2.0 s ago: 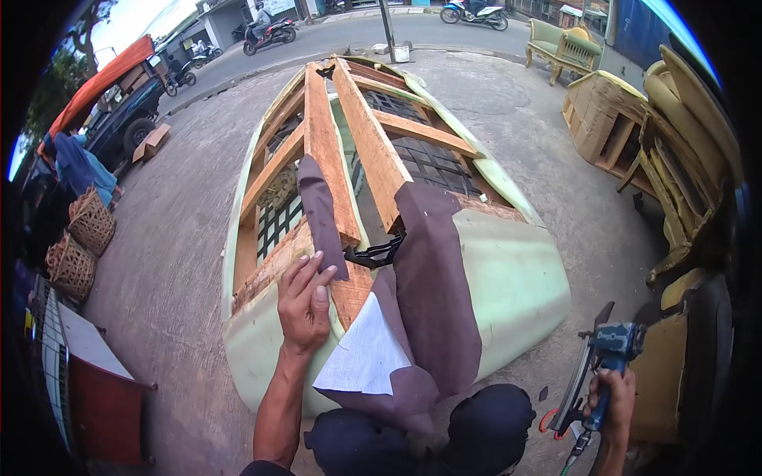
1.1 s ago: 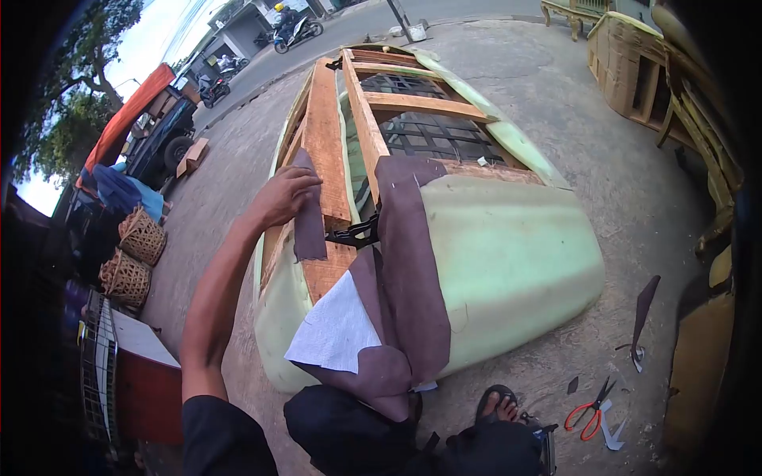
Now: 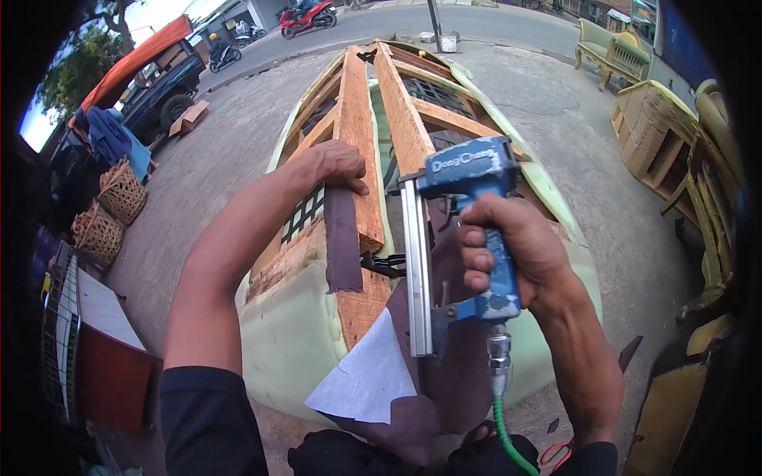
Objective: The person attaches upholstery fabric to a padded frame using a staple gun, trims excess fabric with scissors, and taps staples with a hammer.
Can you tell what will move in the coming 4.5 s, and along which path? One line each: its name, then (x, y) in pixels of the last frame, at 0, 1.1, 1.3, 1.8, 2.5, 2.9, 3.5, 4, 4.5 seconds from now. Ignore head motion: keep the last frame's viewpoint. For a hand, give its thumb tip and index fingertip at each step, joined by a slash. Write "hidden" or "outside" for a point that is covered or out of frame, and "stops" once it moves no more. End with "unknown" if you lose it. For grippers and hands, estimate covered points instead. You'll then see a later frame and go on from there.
blue pneumatic staple gun: (467, 202) (393, 206) (390, 202) (388, 200) (552, 444) (523, 450) stops
orange-handled scissors: (556, 453) (556, 453) (556, 453) (556, 453) (556, 453) (556, 453) (563, 446) (581, 427) (414, 274)
left hand: (365, 193)/(346, 180) (359, 185)/(349, 179) (357, 184)/(350, 180) (360, 186)/(349, 180) (343, 203)/(339, 192) (349, 205)/(338, 198) (337, 189)/(335, 190) (335, 201)/(335, 199) (337, 201)/(338, 197)
right hand: (467, 210)/(475, 221) (384, 207)/(388, 211) (383, 204)/(386, 209) (381, 204)/(386, 211) (538, 458)/(558, 449) (507, 460)/(529, 449) (559, 451)/(570, 450) (583, 425)/(577, 424) (398, 307)/(419, 256)

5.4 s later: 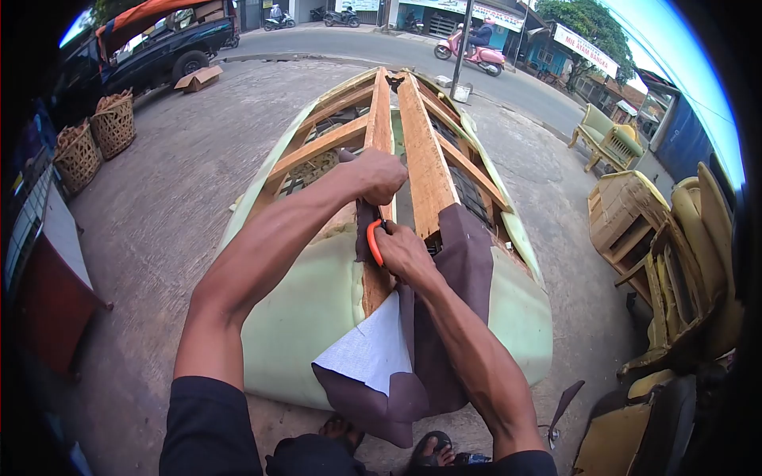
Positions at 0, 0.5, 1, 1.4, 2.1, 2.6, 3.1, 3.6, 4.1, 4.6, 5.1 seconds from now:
orange-handled scissors: (376, 236) (381, 240) (410, 240) (402, 246) (392, 243) (393, 241) (397, 235) (395, 194) (488, 210) outside hidden
narrow purple fabric strip: (363, 231) (364, 233) (368, 228) (367, 227) (367, 226) (366, 227) (366, 227) (364, 225) (378, 233) stops
purple fabric panel with white backing: (374, 367) (374, 367) (374, 367) (374, 367) (374, 367) (374, 367) (374, 367) (374, 367) (374, 367) (387, 345) (378, 359)
left hand: (379, 198)/(377, 194) (378, 198)/(377, 194) (374, 182)/(378, 176) (376, 182)/(382, 176) (381, 187)/(385, 185) (378, 184)/(386, 183) (374, 185)/(382, 181) (366, 175)/(376, 169) (504, 119)/(508, 116) (412, 407)/(420, 361) (400, 392)/(397, 377)
right hand: (375, 233)/(382, 238) (382, 238)/(391, 242) (397, 233)/(423, 231) (376, 255)/(418, 248) (379, 253)/(404, 246) (381, 254)/(408, 248) (394, 246)/(412, 232) (403, 197)/(397, 186) (490, 214)/(496, 198) outside (475, 397)/(486, 370)

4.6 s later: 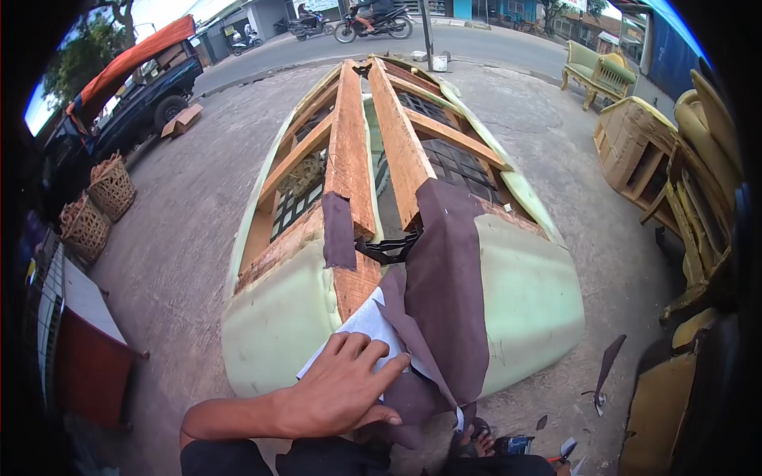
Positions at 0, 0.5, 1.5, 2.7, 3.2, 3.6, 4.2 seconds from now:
blue pneumatic staple gun: (513, 446) (513, 446) (513, 446) (513, 446) outside outside (377, 205)
purple fabric panel with white backing: (381, 345) (378, 359) (352, 336) (340, 332) (360, 338) stops
left hand: (398, 413)/(401, 363) (390, 396)/(385, 380) (340, 253)/(332, 237) (318, 233)/(312, 245) (331, 254)/(328, 236) (324, 273)/(319, 237) (322, 279)/(304, 244)
right hand: (554, 465)/(563, 464) (465, 398)/(471, 367) (492, 381)/(489, 370) (515, 442)/(505, 435) outside (570, 464)/(576, 454) (320, 230)/(341, 220)

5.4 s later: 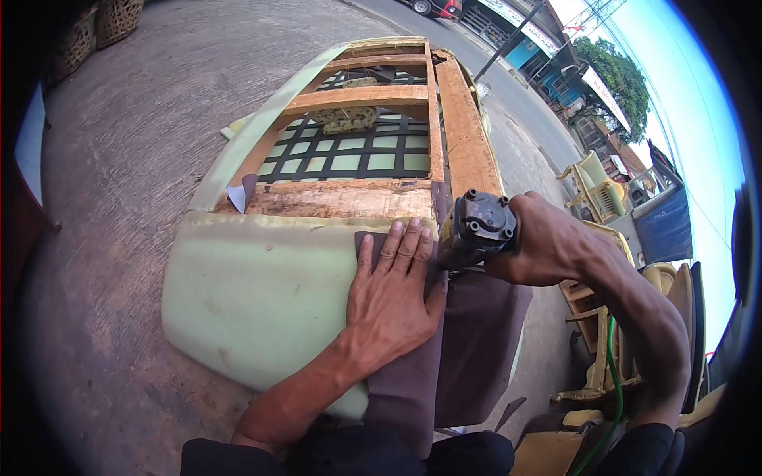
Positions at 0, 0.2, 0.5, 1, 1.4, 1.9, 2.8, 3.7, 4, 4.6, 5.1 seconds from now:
blue pneumatic staple gun: (479, 228) (477, 231) (474, 225) (468, 261) (469, 294) (477, 314) (476, 353) (470, 413) (464, 420) (454, 449) (442, 459)
purple fabric panel with white backing: (405, 351) (406, 351) (407, 352) (403, 356) (402, 355) (398, 331) stops
right hand: (492, 264)/(505, 255) (490, 263)/(503, 253) (489, 257)/(501, 249) (491, 287)/(498, 280) (490, 320)/(497, 309) (496, 341)/(498, 328) (497, 379)/(486, 352) (482, 437)/(481, 396) (478, 445)/(474, 398) (469, 472)/(465, 428) (466, 463)/(460, 438)

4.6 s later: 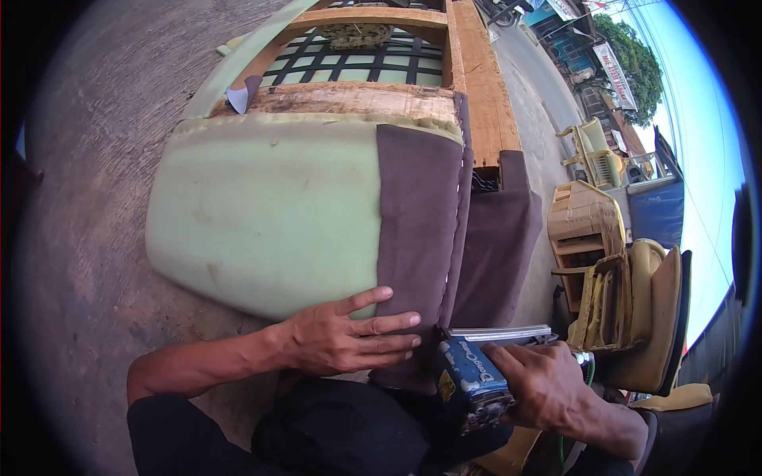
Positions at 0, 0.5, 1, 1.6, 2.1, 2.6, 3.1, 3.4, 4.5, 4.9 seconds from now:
blue pneumatic staple gun: (479, 375) (464, 388) (463, 393) (547, 392) (466, 395) (427, 373) (460, 384) (465, 405) (410, 385) (411, 400)
purple fabric panel with white backing: (419, 244) (418, 242) (411, 242) (432, 257) (437, 247) (418, 252) (413, 245) (425, 251) (423, 258) (439, 274)
left hand: (377, 359)/(399, 353) (376, 356)/(394, 354) (377, 355)/(390, 354) (384, 363)/(407, 354) (433, 369)/(445, 328) (406, 366)/(419, 341) (379, 359)/(403, 345) (379, 351)/(409, 347) (360, 349)/(387, 343) (369, 362)/(393, 358)
right hand: (488, 405)/(488, 352) (485, 394)/(480, 364) (476, 397)/(477, 373) (539, 407)/(561, 376) (460, 407)/(459, 406) (426, 385)/(423, 390) (454, 395)/(452, 390) (455, 413)/(453, 401) (396, 390)/(403, 376) (399, 407)/(401, 389)

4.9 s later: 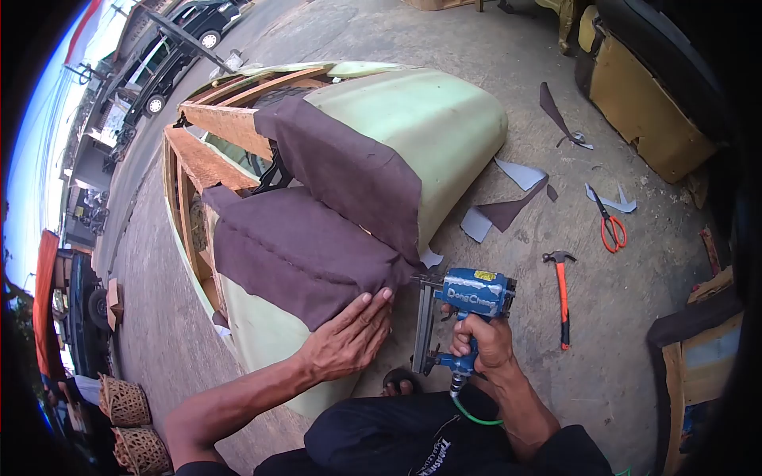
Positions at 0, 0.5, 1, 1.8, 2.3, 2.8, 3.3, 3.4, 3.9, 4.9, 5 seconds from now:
blue pneumatic staple gun: (467, 303) (449, 300) (445, 303) (444, 309) (440, 320) (432, 325) (428, 326) (426, 328) (416, 340) stops
purple fabric panel with white backing: (307, 253) (305, 251) (302, 252) (299, 253) (300, 253) (299, 254) (300, 253) (300, 254) (290, 253) (293, 247) (293, 246)
left hand: (375, 338)/(388, 312) (378, 347)/(389, 329) (374, 351)/(383, 331) (363, 355)/(373, 337) (356, 357)/(367, 341) (354, 356)/(364, 341) (350, 359)/(366, 339) (349, 359)/(366, 342) (338, 338)/(353, 321) (337, 343)/(346, 331) (336, 342)/(345, 330)
right hand: (460, 323)/(445, 309) (442, 322)/(427, 306) (434, 322)/(422, 311) (430, 329)/(419, 317) (424, 341)/(413, 321) (417, 348)/(407, 328) (408, 346)/(401, 329) (408, 347)/(402, 332) (401, 362)/(396, 339) (387, 360)/(386, 338) (387, 360)/(386, 338)

